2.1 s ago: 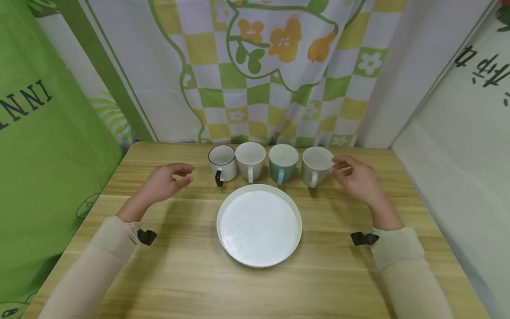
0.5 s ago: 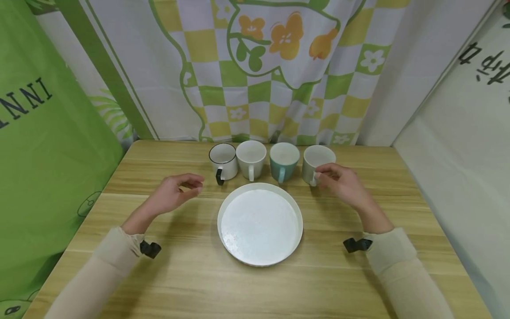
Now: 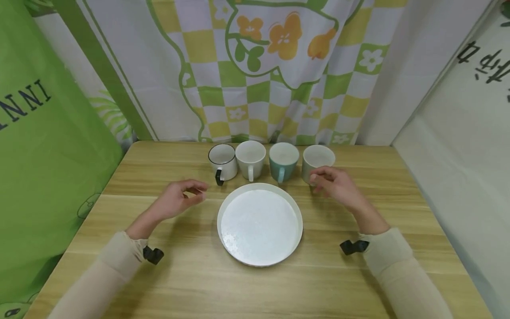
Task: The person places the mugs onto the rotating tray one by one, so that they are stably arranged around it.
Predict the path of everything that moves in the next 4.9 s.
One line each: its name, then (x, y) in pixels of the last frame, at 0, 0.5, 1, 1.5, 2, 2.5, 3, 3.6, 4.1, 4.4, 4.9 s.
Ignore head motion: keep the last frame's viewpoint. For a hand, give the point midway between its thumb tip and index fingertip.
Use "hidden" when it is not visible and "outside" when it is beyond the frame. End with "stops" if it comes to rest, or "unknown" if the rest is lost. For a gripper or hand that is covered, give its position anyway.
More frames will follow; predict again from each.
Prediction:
left hand: (211, 192) (215, 197) (219, 202) (222, 206) (225, 209) stops
right hand: (313, 175) (307, 177) (301, 179) (294, 178) (291, 178) (291, 176) (288, 174) (283, 174) stops

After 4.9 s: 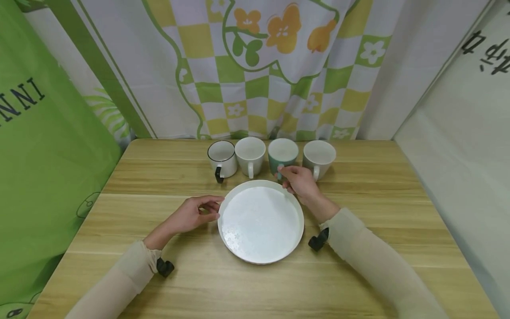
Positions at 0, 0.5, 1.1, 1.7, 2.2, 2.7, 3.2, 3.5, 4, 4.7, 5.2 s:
teal mug: (282, 157) (282, 157) (282, 157) (282, 157) (282, 156) (284, 156) (286, 157) (287, 158) (287, 159) (285, 165) (278, 170)
right hand: (281, 170) (282, 171) (281, 170) (281, 169) (282, 170) (285, 169) (286, 170) (288, 172) (291, 175) (291, 182) (287, 188)

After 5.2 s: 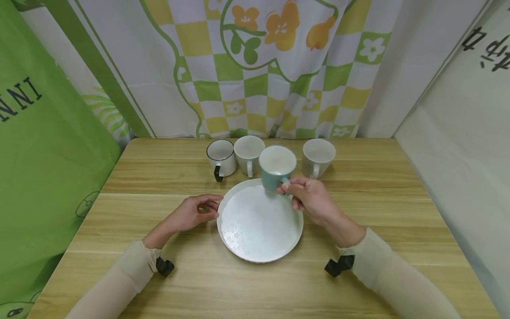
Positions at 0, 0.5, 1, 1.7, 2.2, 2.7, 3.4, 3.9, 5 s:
teal mug: (277, 169) (268, 175) (258, 181) (246, 184) (243, 186) stops
right hand: (286, 186) (279, 192) (271, 197) (260, 200) (257, 202) (259, 204) (265, 196) (267, 191) (265, 179)

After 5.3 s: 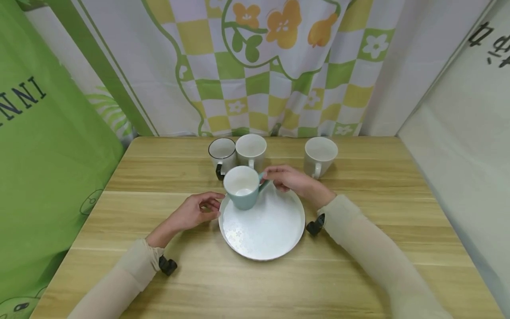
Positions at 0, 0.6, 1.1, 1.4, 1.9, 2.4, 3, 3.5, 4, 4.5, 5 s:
right hand: (266, 178) (272, 169) (282, 170) (288, 174) (298, 175) (310, 172) (327, 168) (328, 169) (320, 169) stops

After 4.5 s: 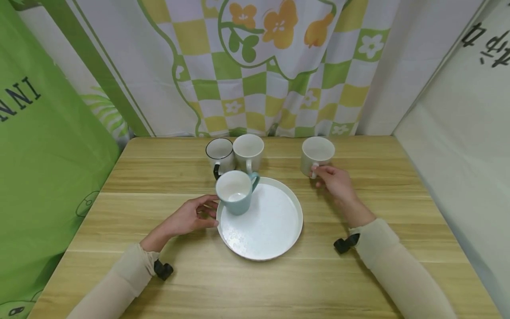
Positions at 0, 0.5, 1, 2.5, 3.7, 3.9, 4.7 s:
plain white mug: (317, 156) (317, 155) (316, 155) (315, 155) (307, 156) (305, 156) (296, 160)

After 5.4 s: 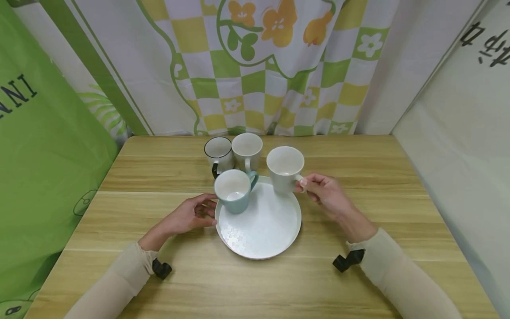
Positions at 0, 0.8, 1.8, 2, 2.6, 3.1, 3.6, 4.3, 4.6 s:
plain white mug: (285, 169) (278, 174) (272, 179) (272, 180) (271, 182) stops
right hand: (303, 182) (298, 187) (295, 192) (295, 192) stops

